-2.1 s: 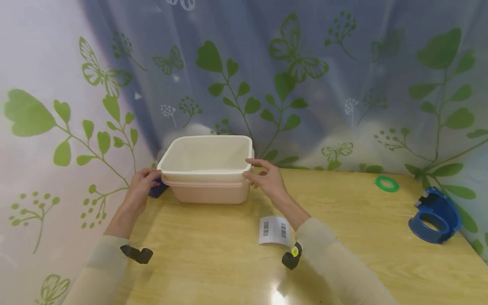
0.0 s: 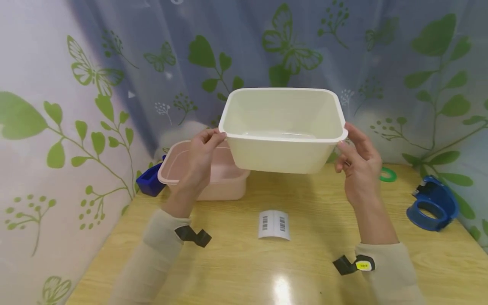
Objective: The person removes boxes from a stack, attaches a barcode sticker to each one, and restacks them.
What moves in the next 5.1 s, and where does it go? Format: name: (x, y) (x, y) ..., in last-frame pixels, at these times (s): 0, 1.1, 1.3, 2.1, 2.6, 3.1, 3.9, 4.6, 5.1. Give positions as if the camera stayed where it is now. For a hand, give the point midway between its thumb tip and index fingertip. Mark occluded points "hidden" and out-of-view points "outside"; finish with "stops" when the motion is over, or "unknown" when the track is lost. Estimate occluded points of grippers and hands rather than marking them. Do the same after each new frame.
white plastic tub: (282, 128) (317, 149) (318, 153) (317, 163) stops
left hand: (226, 134) (268, 162) (270, 166) (272, 172) (273, 173) (273, 173) (263, 175) (268, 198) (270, 205)
right hand: (338, 133) (367, 154) (368, 156) (366, 163) (364, 165) (363, 168) (370, 159) (314, 192) (289, 211)

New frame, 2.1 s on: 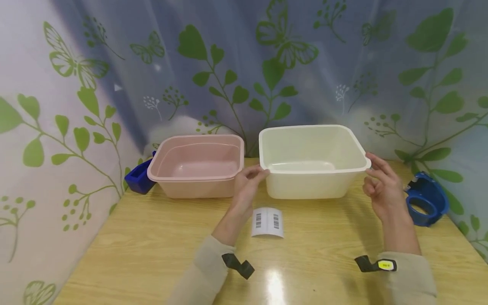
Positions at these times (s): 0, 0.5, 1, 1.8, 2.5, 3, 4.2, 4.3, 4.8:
white barcode sticker: (276, 221) (276, 221) (276, 221) (276, 221) (276, 221) (276, 221) (273, 220) (272, 220) (263, 218)
white barcode sticker: (259, 220) (259, 220) (259, 220) (259, 220) (259, 220) (259, 220) (257, 226) (256, 226) (250, 224)
sticker backing sheet: (268, 221) (268, 221) (268, 221) (268, 221) (268, 221) (268, 221) (264, 223) (263, 224) (256, 222)
left hand: (266, 170) (267, 171) (267, 170) (257, 172) (262, 195) (263, 202) (261, 210) (260, 209) (253, 208)
right hand: (360, 160) (358, 163) (357, 165) (364, 157) (308, 190) (282, 209) (273, 210) (272, 209) (263, 208)

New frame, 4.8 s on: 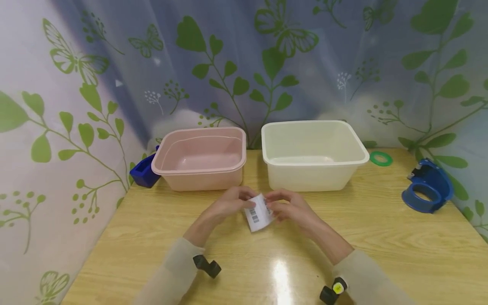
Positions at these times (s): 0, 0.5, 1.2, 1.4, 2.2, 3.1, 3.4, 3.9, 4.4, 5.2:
white barcode sticker: (265, 209) (254, 209) (246, 208) (244, 208) (244, 205) (246, 200) (243, 199) (236, 200) (227, 197) (220, 199)
white barcode sticker: (253, 215) (246, 214) (237, 217) (235, 217) (224, 221) (219, 230) (217, 234) stops
sticker backing sheet: (258, 213) (249, 213) (241, 214) (239, 214) (230, 216) (224, 226) (226, 231) stops
left hand: (256, 199) (249, 198) (240, 198) (238, 199) (226, 203) (220, 211) (221, 215) (218, 215) (216, 203) (216, 201)
right hand: (265, 199) (254, 198) (244, 197) (245, 196) (250, 193) (253, 188) (250, 187) (243, 187) (235, 187) (230, 187)

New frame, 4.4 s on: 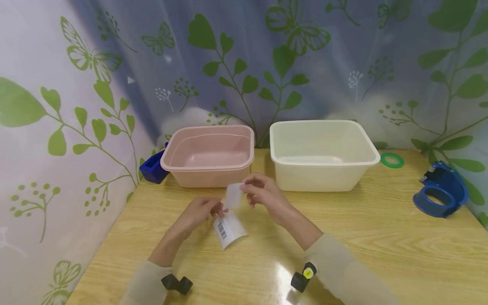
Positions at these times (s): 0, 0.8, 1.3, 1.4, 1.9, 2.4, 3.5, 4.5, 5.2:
white barcode sticker: (234, 195) (227, 197) (226, 196) (225, 196) (218, 194) (213, 190) (206, 182) stops
left hand: (223, 201) (223, 198) (216, 194) (214, 193) (208, 190) (203, 189) (198, 185) (198, 182) (197, 181)
right hand: (242, 185) (237, 185) (239, 185) (239, 185) (232, 188) (226, 186) (217, 183) stops

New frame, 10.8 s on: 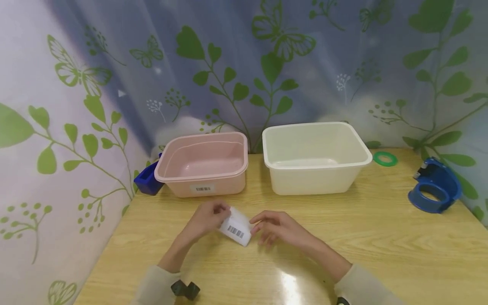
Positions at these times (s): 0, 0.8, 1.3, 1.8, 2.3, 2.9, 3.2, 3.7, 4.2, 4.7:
white barcode sticker: (236, 231) (253, 219) (252, 224) (258, 224) (262, 221) (271, 212) (276, 204) (284, 193) (287, 190) (288, 190)
sticker backing sheet: (237, 226) (255, 207) (254, 208) (253, 209) (254, 207) (257, 204) (256, 200) (255, 199) (266, 213) (265, 223)
left hand: (231, 209) (243, 208) (250, 212) (256, 212) (257, 212) (254, 208) (251, 205) (248, 205) (254, 218) (251, 215)
right hand: (254, 219) (258, 218) (259, 219) (259, 216) (265, 214) (277, 206) (284, 199) (294, 190) (299, 186) (299, 186)

